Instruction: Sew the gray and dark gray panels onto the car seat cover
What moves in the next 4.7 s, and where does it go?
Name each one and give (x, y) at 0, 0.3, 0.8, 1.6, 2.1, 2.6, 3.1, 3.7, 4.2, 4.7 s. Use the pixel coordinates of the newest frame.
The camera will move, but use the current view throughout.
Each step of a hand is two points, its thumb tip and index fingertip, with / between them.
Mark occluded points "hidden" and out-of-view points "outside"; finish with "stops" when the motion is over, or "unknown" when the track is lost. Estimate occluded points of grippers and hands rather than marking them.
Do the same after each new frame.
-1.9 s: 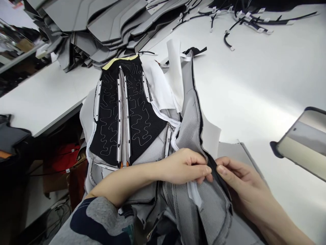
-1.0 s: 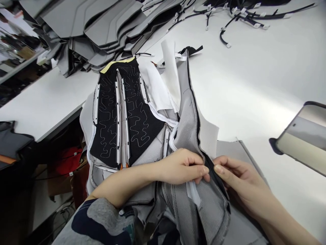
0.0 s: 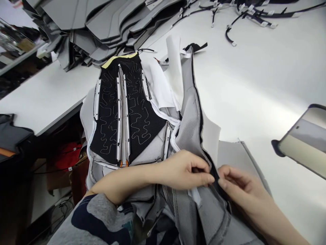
gray and black car seat cover: (151, 150) (150, 155) (150, 154) (153, 154) (151, 162) (148, 172) (149, 151) stops
left hand: (215, 183)/(205, 187) (210, 197)/(199, 197) (216, 195)/(205, 191) unknown
right hand: (216, 179)/(221, 190) (205, 148)/(219, 157) (215, 130)/(205, 134) (215, 132)/(198, 134) unknown

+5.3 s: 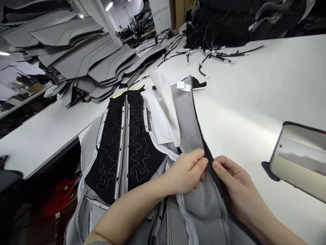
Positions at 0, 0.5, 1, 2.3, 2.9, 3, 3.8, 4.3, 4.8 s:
gray and black car seat cover: (152, 181) (154, 180) (154, 175) (188, 159) (204, 164) (209, 162) (225, 150) (226, 155) (225, 154)
left hand: (208, 160)/(203, 172) (212, 182)/(204, 182) (208, 173)/(200, 180) (303, 134)/(300, 137) (282, 143)/(280, 126) (297, 149)/(295, 129) outside outside outside
right hand: (211, 162)/(210, 171) (209, 165)/(206, 162) (212, 170)/(203, 156) unknown

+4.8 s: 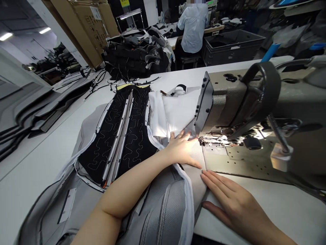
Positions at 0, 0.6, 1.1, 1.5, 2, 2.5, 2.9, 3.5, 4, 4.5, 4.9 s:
gray and black car seat cover: (139, 176) (140, 176) (141, 173) (141, 171) (143, 166) (145, 159) (146, 160) (146, 161) (145, 160) (147, 158) (147, 157)
left hand: (203, 167)/(199, 140) (199, 164)/(200, 152) (200, 161)/(202, 149) (199, 154)/(200, 155) (199, 150)/(198, 153) (197, 144)/(194, 146) (203, 178)/(203, 165) (204, 172)/(202, 160) (202, 167)/(200, 159) (201, 165)/(201, 158) (201, 162)/(200, 154)
right hand: (207, 197)/(201, 177) (209, 192)/(204, 172) (209, 184)/(203, 165) (210, 180)/(203, 163) (208, 175)/(203, 158) (207, 172)/(202, 158) (208, 175)/(201, 163) stops

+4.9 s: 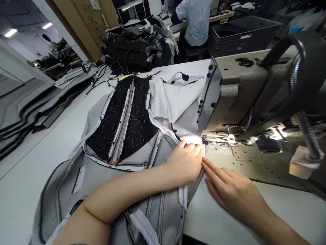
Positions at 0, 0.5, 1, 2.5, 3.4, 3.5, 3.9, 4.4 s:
left hand: (203, 162)/(202, 154) (203, 159)/(202, 152) (202, 156)/(200, 149) (200, 158)/(203, 152) (201, 155)/(201, 151) (201, 154)/(200, 152) (200, 148)/(202, 147) (200, 143)/(201, 143)
right hand: (210, 176)/(202, 163) (210, 176)/(203, 161) (207, 178)/(202, 162) (205, 195)/(195, 188) (213, 191)/(200, 184) (212, 191)/(200, 184) (214, 184)/(203, 179) (217, 175)/(204, 170)

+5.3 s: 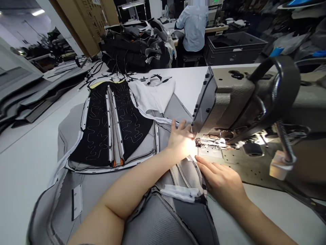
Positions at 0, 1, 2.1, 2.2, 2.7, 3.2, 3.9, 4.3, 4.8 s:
gray and black car seat cover: (146, 150) (146, 151) outside outside outside hidden outside outside outside
left hand: (193, 140)/(197, 135) (191, 135)/(191, 132) (73, 219)/(75, 205) outside/(56, 224) outside unknown
right hand: (208, 169)/(196, 163) (209, 170)/(195, 159) (144, 186)/(143, 171) (129, 186)/(130, 173) (69, 216)/(80, 186) unknown

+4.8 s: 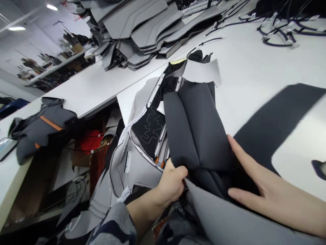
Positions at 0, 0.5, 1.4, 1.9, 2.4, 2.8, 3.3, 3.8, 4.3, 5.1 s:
gray and black car seat cover: (178, 162) (183, 164) (177, 163) (193, 174) (183, 166) (189, 170) (184, 169) (182, 168) (181, 167) (185, 163)
right hand: (226, 171)/(228, 135) (214, 143)/(212, 127) (219, 148)/(221, 132) unknown

